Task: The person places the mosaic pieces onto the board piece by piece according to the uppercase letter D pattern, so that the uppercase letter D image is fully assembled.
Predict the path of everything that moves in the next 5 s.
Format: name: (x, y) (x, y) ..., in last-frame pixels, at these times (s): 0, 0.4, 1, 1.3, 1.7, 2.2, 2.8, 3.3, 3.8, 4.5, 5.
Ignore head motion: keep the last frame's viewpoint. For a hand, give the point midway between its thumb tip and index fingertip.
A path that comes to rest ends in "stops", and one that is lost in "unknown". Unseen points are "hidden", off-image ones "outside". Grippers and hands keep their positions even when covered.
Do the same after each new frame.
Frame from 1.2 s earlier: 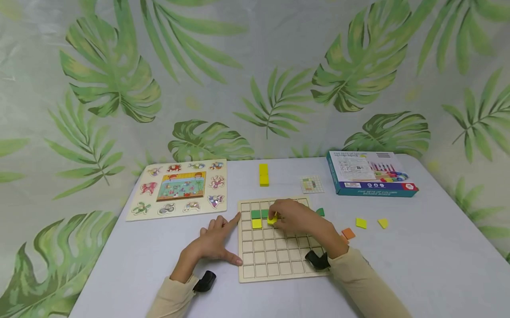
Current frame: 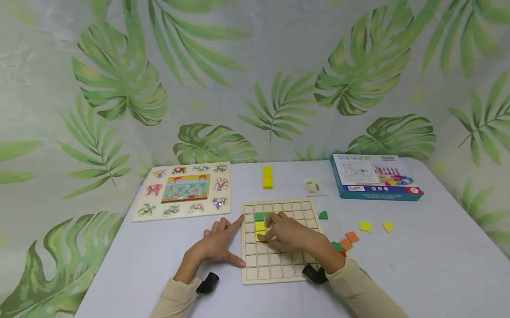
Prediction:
yellow square mosaic tile: (365, 226) (365, 226) (365, 226) (365, 226) (365, 226) (365, 226) (366, 226) (364, 224) (357, 221) (329, 217) (304, 220)
right hand: (268, 240) (268, 241) (293, 232) (312, 230) (334, 223) (360, 223) (367, 226) (366, 227) (358, 226) (332, 218) (309, 221)

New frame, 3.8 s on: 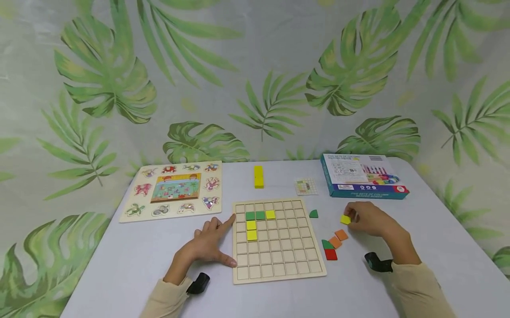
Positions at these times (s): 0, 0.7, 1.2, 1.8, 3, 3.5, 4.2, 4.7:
yellow square mosaic tile: (346, 219) (319, 216) (295, 219) (259, 237) (250, 246) stops
right hand: (347, 224) (322, 217) (300, 220) (265, 238) (256, 249) (257, 248) (255, 249) (283, 241)

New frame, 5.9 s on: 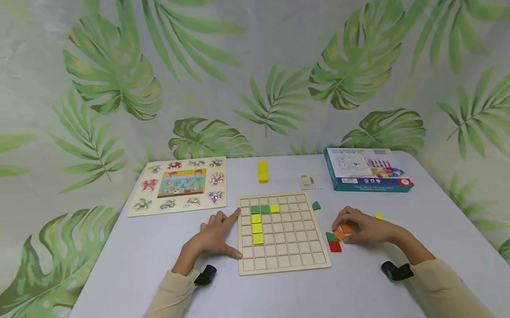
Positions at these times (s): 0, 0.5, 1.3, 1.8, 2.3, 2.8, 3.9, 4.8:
orange square mosaic tile: (339, 234) (340, 234) (308, 226) (272, 240) (260, 253) stops
right hand: (341, 235) (340, 235) (309, 229) (275, 242) (263, 255) (261, 254) stops

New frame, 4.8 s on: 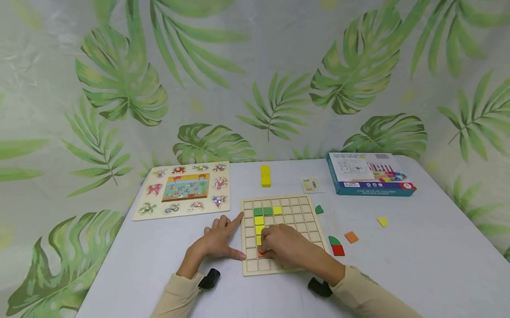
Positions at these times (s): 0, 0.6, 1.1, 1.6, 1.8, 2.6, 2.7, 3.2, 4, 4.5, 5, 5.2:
orange square mosaic tile: (351, 238) (351, 238) (351, 238) (351, 238) (351, 238) (346, 232) (345, 231) (333, 230) (304, 234) (289, 239) (276, 246) (274, 247)
right hand: (264, 254) (269, 251) (312, 239) (341, 232) (348, 236) (348, 234) (347, 233) (332, 233) (305, 235) (290, 241) (276, 247) (275, 247)

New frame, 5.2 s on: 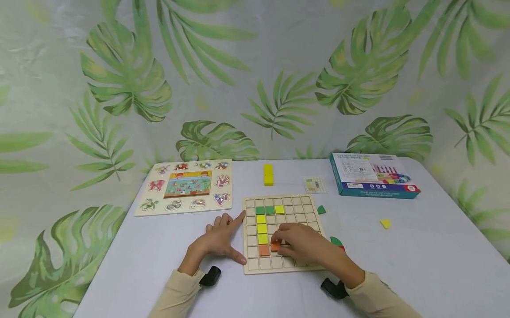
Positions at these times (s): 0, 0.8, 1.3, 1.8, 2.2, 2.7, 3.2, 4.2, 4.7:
yellow quarter-circle mosaic tile: (385, 223) (385, 223) (385, 223) (385, 223) (385, 223) (386, 224) (387, 224) (374, 221) (333, 219)
right hand: (277, 246) (278, 251) (288, 244) (317, 238) (334, 234) (365, 229) (383, 229) (372, 223) (335, 221)

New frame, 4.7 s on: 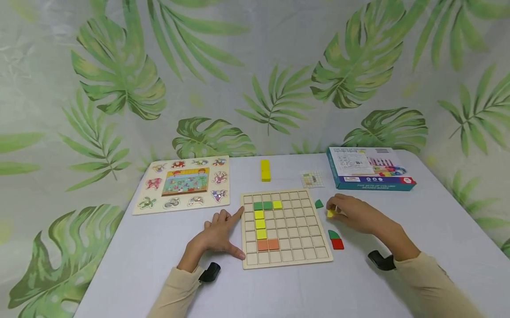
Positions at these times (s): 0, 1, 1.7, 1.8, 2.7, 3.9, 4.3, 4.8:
yellow quarter-circle mosaic tile: (330, 213) (290, 229) (286, 237) (286, 238) (283, 242) stops
right hand: (332, 215) (290, 231) (287, 238) (287, 238) (284, 243) (309, 230) (323, 232) (332, 234)

